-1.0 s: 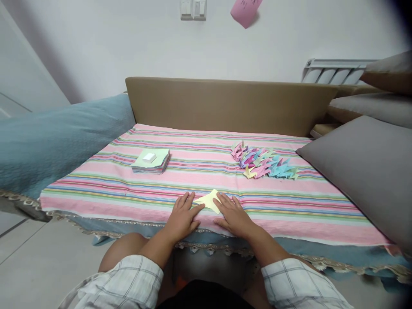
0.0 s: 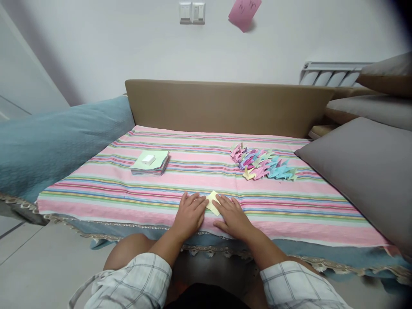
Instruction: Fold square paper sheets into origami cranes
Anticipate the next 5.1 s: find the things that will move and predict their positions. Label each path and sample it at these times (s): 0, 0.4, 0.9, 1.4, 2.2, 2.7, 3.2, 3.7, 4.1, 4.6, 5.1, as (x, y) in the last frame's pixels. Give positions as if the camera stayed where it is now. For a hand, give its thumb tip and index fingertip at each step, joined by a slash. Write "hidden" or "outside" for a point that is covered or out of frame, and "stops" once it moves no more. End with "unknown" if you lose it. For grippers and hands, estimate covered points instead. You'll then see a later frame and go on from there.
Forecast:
pale yellow folded paper: (212, 203) (213, 204) (218, 195) (214, 206) (208, 197) stops
left hand: (203, 210)/(210, 203) (204, 208)/(209, 204) (209, 208)/(201, 187) (210, 206)/(206, 189) (218, 222)/(220, 202) (214, 221)/(216, 207) (198, 200)/(198, 191) (196, 202)/(201, 200) (204, 200)/(207, 196) (205, 200)/(209, 196) (211, 201)/(211, 195)
right hand: (215, 223)/(212, 202) (215, 217)/(211, 204) (222, 197)/(218, 194) (221, 197)/(224, 194) (222, 199)/(217, 195) (220, 201)/(213, 195) (217, 202)/(211, 196) (217, 201)/(211, 194) (218, 200)/(214, 195) (214, 202)/(213, 194) (213, 204)/(212, 196)

